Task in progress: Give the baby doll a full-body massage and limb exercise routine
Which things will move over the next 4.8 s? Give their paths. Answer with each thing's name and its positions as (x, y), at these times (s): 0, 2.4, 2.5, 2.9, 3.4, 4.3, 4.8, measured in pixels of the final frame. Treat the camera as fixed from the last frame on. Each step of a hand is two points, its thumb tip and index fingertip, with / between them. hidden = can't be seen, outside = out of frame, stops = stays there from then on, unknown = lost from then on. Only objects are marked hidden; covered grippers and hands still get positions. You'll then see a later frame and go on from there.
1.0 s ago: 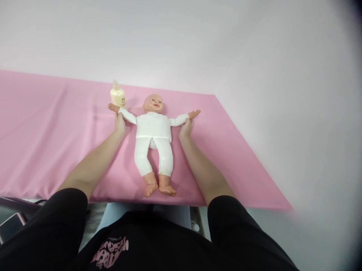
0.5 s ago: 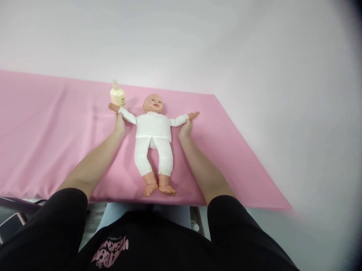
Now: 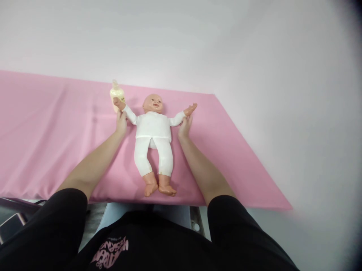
left hand: (125, 109)/(125, 107) (124, 109)/(123, 111) (124, 109)/(123, 111) (143, 120)/(140, 113) (144, 122)/(143, 114) unknown
right hand: (183, 116)/(188, 104) (185, 116)/(187, 106) (183, 116)/(186, 106) (166, 121)/(166, 114) (166, 124)/(164, 115) (185, 117)/(192, 110) unknown

